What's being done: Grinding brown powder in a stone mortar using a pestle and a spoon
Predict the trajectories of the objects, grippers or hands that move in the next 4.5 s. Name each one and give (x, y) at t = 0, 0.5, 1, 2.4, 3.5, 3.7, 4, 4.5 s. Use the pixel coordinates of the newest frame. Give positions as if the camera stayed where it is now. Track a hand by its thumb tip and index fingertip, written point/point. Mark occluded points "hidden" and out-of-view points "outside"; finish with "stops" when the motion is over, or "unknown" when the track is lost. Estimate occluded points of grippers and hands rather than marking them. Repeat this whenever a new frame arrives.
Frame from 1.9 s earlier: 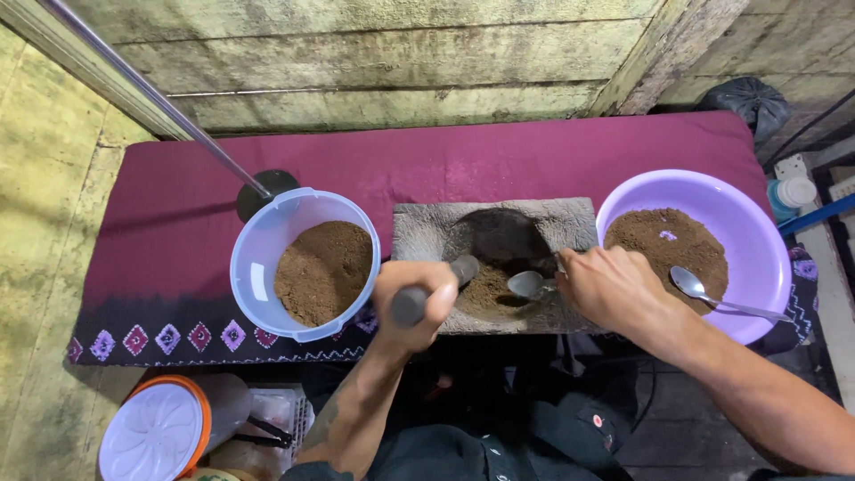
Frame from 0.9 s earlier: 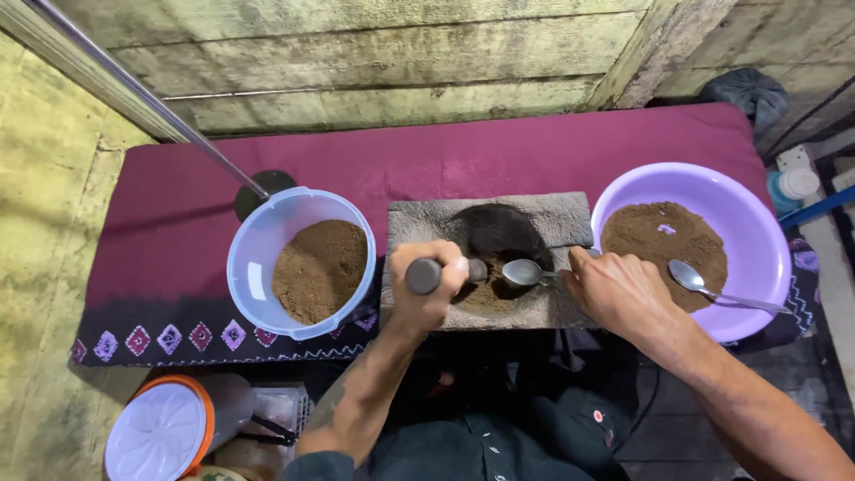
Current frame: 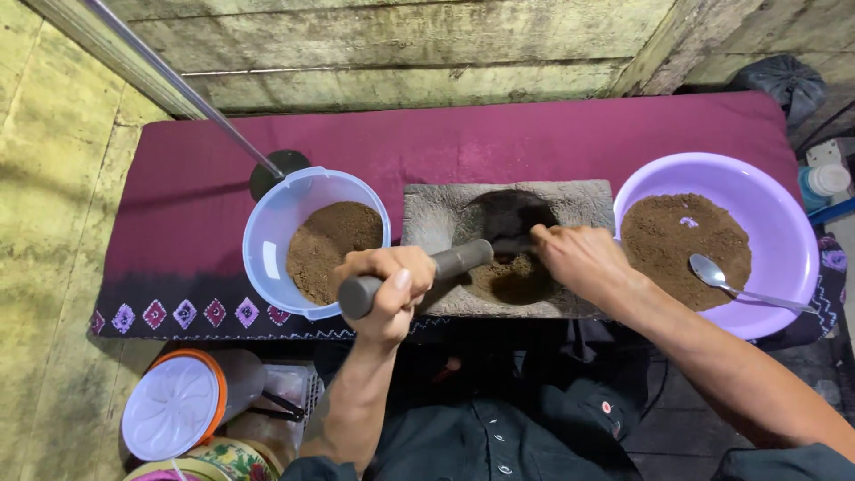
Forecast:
dark gray pestle: (425, 273) (460, 277) (441, 267) (443, 280) (419, 298) (461, 269) (448, 287) (462, 246)
metal spoon: (537, 243) (573, 263) (534, 259) (573, 272) (539, 257) (558, 251) (576, 256) (576, 259)
left hand: (410, 268)/(400, 302) (474, 267)/(462, 291) (452, 259)/(433, 297) (455, 268)/(419, 298) (423, 302)/(415, 329) (478, 259)/(461, 287) (470, 297)/(445, 315) (477, 225)/(470, 252)
right hand: (545, 247)/(546, 243) (578, 270)/(591, 263) (546, 258)/(534, 256) (596, 278)/(597, 277) (547, 259)/(549, 251) (580, 265)/(572, 259) (604, 268)/(595, 262) (599, 268)/(598, 267)

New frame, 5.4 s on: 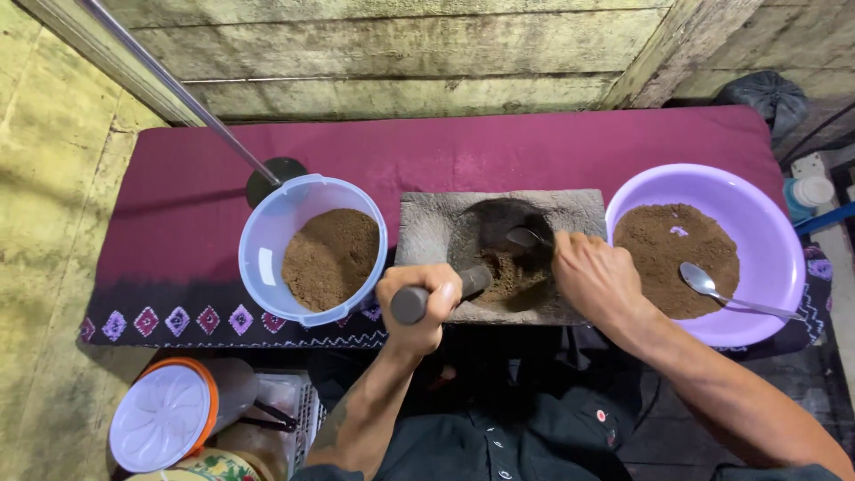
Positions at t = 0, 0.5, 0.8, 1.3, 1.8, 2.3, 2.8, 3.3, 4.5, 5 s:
dark gray pestle: (445, 291) (444, 293) (462, 270) (449, 284) (436, 287) (463, 265) (415, 297) (439, 293) (460, 261) (447, 280)
metal spoon: (553, 246) (559, 272) (561, 283) (548, 253) (527, 262) (571, 285) (534, 259) (560, 269) stops
left hand: (462, 280)/(440, 317) (462, 288)/(447, 314) (485, 250)/(469, 283) (469, 279)/(457, 305) (454, 277)/(437, 309) (485, 250)/(470, 274) (412, 301)/(402, 334) (456, 297)/(423, 324) (476, 237)/(463, 271) (455, 268)/(439, 301)
right hand: (568, 259)/(568, 258) (572, 279)/(569, 269) (581, 287)/(574, 282) (566, 265)/(560, 259) (526, 269)/(535, 268) (573, 300)/(588, 294) (538, 270)/(548, 274) (577, 284)/(587, 277) (579, 291)/(591, 285) (578, 291)/(592, 288)

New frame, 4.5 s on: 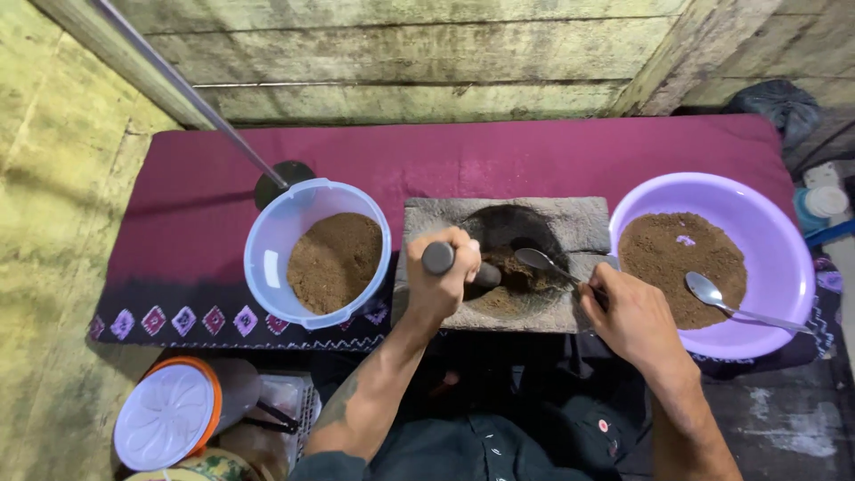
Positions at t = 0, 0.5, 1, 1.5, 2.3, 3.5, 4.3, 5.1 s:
dark gray pestle: (464, 267) (450, 286) (438, 303) (471, 275) (463, 274) (418, 298) (428, 302) (442, 302)
metal spoon: (570, 278) (569, 278) (542, 271) (575, 292) (571, 270) (525, 270) (534, 279) (547, 267)
left hand: (481, 244)/(466, 277) (459, 274)/(442, 307) (445, 301)/(429, 337) (489, 259)/(476, 290) (480, 255)/(467, 285) (417, 291)/(400, 329) (430, 297)/(418, 332) (454, 297)/(437, 331)
right hand: (584, 298)/(596, 292) (582, 299)/(596, 296) (540, 279)/(548, 270) (589, 318)/(598, 306) (573, 290)/(586, 278) (533, 279)/(534, 274) (534, 290)/(544, 284) (553, 268)/(559, 267)

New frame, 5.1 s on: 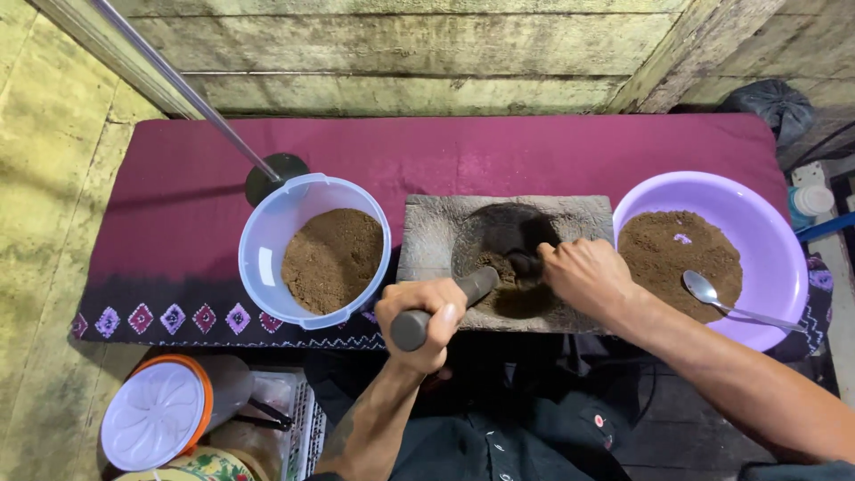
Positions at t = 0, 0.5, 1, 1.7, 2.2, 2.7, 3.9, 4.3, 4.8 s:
dark gray pestle: (449, 303) (470, 286) (466, 302) (459, 269) (439, 276) (469, 277) (476, 269) (466, 292) (459, 280)
metal spoon: (548, 266) (570, 265) (573, 271) (565, 269) (568, 267) (564, 266) stops
left hand: (461, 299)/(443, 333) (501, 273)/(484, 300) (482, 300)/(470, 321) (466, 250)/(454, 278) (451, 262)/(431, 304) (491, 259)/(476, 290) (495, 249)/(484, 281) (485, 293)/(463, 317) (476, 283)/(452, 300)
right hand: (554, 266)/(559, 266) (597, 271)/(591, 267) (588, 286)/(595, 284) (581, 280)/(588, 278) (584, 280)/(590, 278) (581, 279)/(587, 277) (579, 282)/(590, 276) (582, 280)/(591, 272) (578, 274)/(592, 270)

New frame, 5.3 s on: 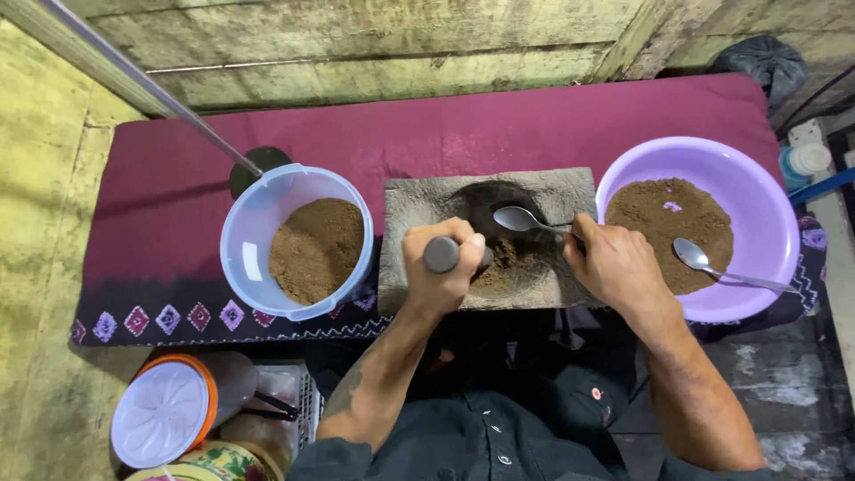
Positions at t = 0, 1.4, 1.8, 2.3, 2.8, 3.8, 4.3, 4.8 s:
dark gray pestle: (461, 255) (424, 285) (451, 276) (410, 278) (448, 256) (423, 262) (443, 258) (418, 287)
metal spoon: (553, 228) (521, 246) (549, 243) (527, 268) (553, 240) (534, 256) (551, 232) (537, 243)
left hand: (481, 234)/(469, 266) (427, 279)/(419, 315) (472, 275)/(458, 289) (419, 264)/(399, 300) (463, 233)/(452, 269) (426, 246)/(418, 284) (460, 243)/(447, 275) (425, 280)/(413, 320)
right hand: (569, 244)/(579, 240) (522, 247)/(538, 249) (577, 254)/(569, 249) (542, 272)/(541, 271) (570, 250)/(570, 247) (546, 263)/(540, 264) (561, 247)/(576, 247) (535, 261)/(543, 262)

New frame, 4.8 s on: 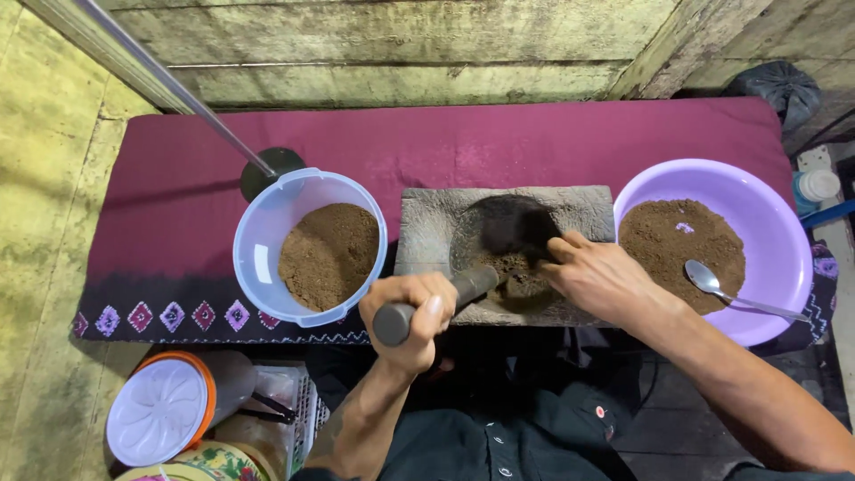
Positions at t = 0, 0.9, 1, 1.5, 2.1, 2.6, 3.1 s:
dark gray pestle: (440, 299) (463, 269) (469, 262) (457, 261) (501, 247) (457, 260) (451, 290)
metal spoon: (550, 258) (570, 259) (571, 257) (570, 253) (576, 245) (569, 249) (572, 251)
left hand: (447, 293)/(432, 332) (478, 254)/(464, 284) (484, 239)/(477, 272) (464, 241)/(452, 269) (532, 226)/(517, 253) (460, 234)/(451, 264) (470, 278)/(447, 312)
right hand: (548, 276)/(556, 276) (586, 275)/(594, 272) (585, 273)/(593, 273) (587, 272)/(591, 265) (594, 265)/(605, 267) stops

